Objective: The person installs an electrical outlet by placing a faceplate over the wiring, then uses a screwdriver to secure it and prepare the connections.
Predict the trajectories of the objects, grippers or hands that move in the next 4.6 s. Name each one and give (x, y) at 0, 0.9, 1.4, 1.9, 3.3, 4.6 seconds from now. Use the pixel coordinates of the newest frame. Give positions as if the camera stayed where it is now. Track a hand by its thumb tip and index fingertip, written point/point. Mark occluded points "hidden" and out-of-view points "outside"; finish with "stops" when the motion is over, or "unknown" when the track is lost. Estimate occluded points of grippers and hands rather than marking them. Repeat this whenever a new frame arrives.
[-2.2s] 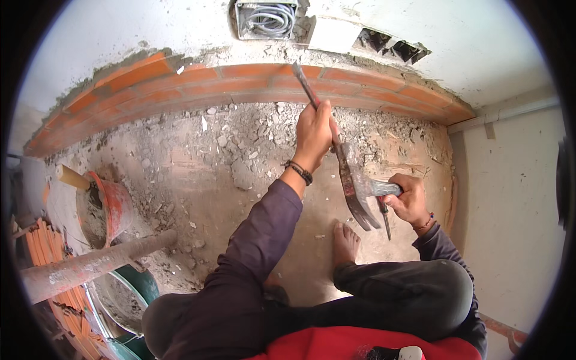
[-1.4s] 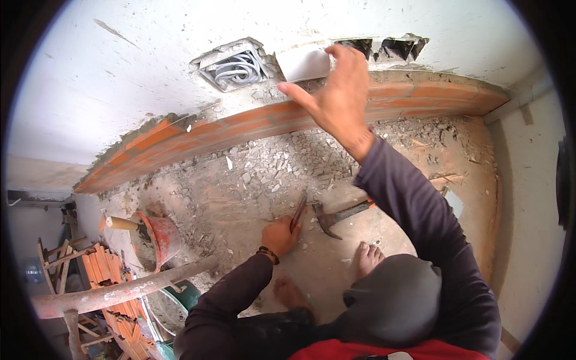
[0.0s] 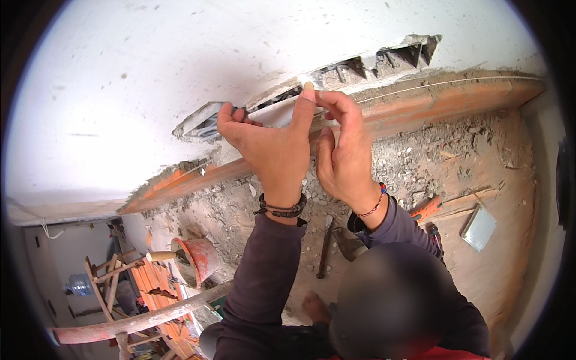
white square faceplate: (277, 112) (277, 116) (282, 133) (226, 165) (365, 237) (373, 220)
left hand: (302, 93)/(229, 105) (290, 101)/(216, 112) (291, 121)/(224, 123) (180, 203)/(156, 184) (338, 218)/(353, 227) (352, 220)/(365, 224)
right hand: (327, 131)/(324, 94) (318, 101)/(263, 130) (319, 117)/(269, 132) (329, 173)/(313, 180) (382, 213)/(378, 220) (386, 207)/(383, 207)

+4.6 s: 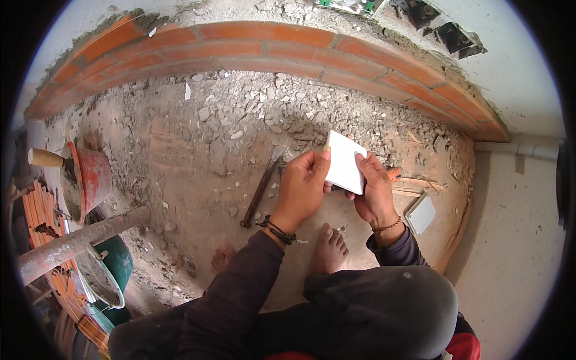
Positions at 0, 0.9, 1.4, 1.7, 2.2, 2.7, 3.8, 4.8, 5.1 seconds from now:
white square faceplate: (346, 162) (352, 167) (339, 154) (340, 153) (328, 156) (316, 159) (331, 148) (330, 149) (338, 145)
left hand: (328, 152)/(333, 165) (343, 157)/(334, 172) (319, 143)/(323, 155) (325, 155)/(323, 151) (294, 141)/(320, 144) (280, 137)/(307, 138) (304, 150)/(313, 147) (293, 143)/(309, 147) (308, 149)/(319, 152)
right hand: (361, 154)/(352, 155) (367, 150)/(346, 151) (343, 171)/(343, 150) (348, 158)/(343, 150) (341, 163)/(333, 165) (336, 164)/(324, 170) (339, 159)/(335, 158) (340, 157)/(331, 161) (354, 150)/(339, 158)

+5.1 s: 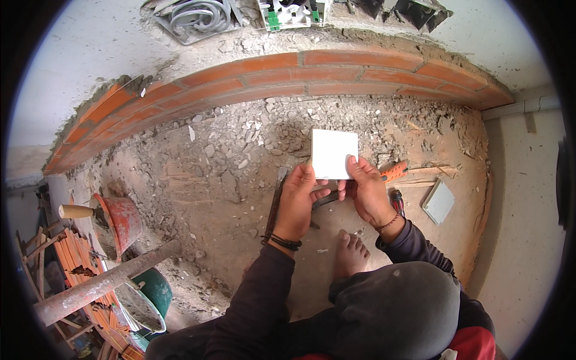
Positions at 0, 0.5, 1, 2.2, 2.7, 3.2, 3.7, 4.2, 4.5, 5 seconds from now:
white square faceplate: (335, 155) (328, 159) (320, 161) (327, 160) (326, 160) (326, 159) (327, 160) stops
left hand: (306, 165)/(319, 165) (299, 165)/(313, 166) (291, 162)/(306, 167) (330, 34)/outside (307, 47)/(289, 5) (305, 44)/outside (334, 76)/(300, 38) (343, 64)/(305, 22) (352, 59)/(308, 23) (355, 62)/(309, 29)
right hand: (351, 156)/(339, 166) (338, 174)/(334, 175) (330, 176)/(327, 178) (340, 170)/(346, 162) (340, 170)/(343, 163) (339, 171)/(342, 162) (340, 171)/(343, 163) (344, 172)/(346, 166) stops

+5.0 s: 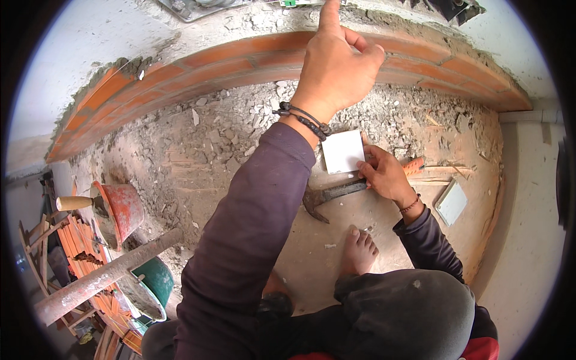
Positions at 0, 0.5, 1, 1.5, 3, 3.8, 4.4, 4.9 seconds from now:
white square faceplate: (343, 152) (350, 153) (361, 158) hidden (344, 144) stops
left hand: (380, 47)/(327, 8) (382, 48)/(336, 17) (383, 51)/(344, 2) (385, 45)/outside (319, 126)/(320, 114) (333, 155)/(334, 141) (283, 176)/(277, 169) (300, 176)/(293, 168)
right hand: (359, 164)/(361, 156) (361, 164)/(361, 156) (362, 165)/(362, 156) (364, 165)/(364, 155) (359, 158)/(360, 143) (356, 159)/(359, 144) (364, 170)/(365, 158) (357, 161)/(364, 140)

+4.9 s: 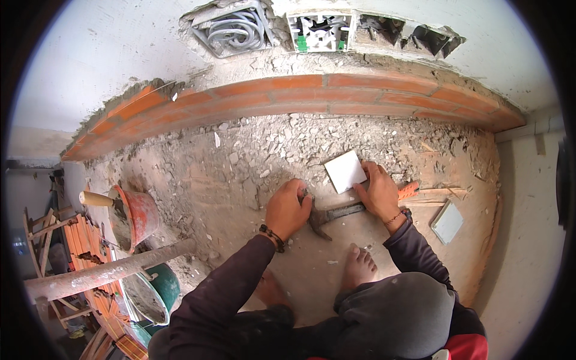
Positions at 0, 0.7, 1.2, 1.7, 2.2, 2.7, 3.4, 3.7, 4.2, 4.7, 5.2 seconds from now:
black and red screwdriver: hidden hidden (402, 222) (413, 241) (389, 178) (354, 209) (362, 132) (362, 106) (355, 97) (350, 93) (349, 91)
left hand: (307, 197)/(302, 190) (423, 268)/(433, 262) (420, 287)/(440, 274) (392, 245)/(394, 238) (358, 200)/(354, 191) (309, 52)/(296, 47) (366, 101)/(369, 122) (369, 74)/(378, 99) (365, 71)/(372, 94) (360, 64)/(358, 101) (358, 65)/(358, 99)
right hand: (358, 185)/(365, 166) (367, 204)/(368, 199) (397, 229)/(401, 220) (413, 225)/(422, 211) (420, 195)/(412, 182) (379, 240)/(355, 221) (371, 153)/(356, 152) (369, 121)/(349, 127) (364, 109)/(343, 117) (371, 107)/(330, 109) (366, 101)/(334, 111)

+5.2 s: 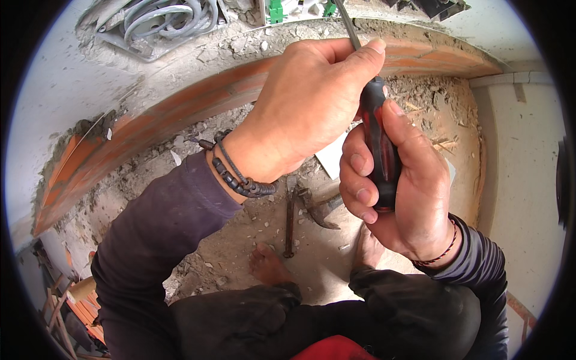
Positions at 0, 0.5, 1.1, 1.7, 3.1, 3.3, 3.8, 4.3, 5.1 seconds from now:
black and red screwdriver: (371, 79) (377, 81) (369, 83) (360, 84) (400, 133) (397, 133) (378, 118) (368, 90) (387, 131)
left hand: (381, 41)/(377, 87) (389, 52)/(368, 90) (380, 59)/(367, 95) (370, 64)/(352, 93) outside outside outside outside outside
right hand: (397, 94)/(352, 110) (399, 93)/(384, 153) (398, 96)/(367, 141) (387, 103)/(347, 144) (414, 153)/(385, 155) (412, 152)/(383, 155) (389, 136)/(371, 149) (379, 110)/(366, 130) (393, 151)/(378, 155)

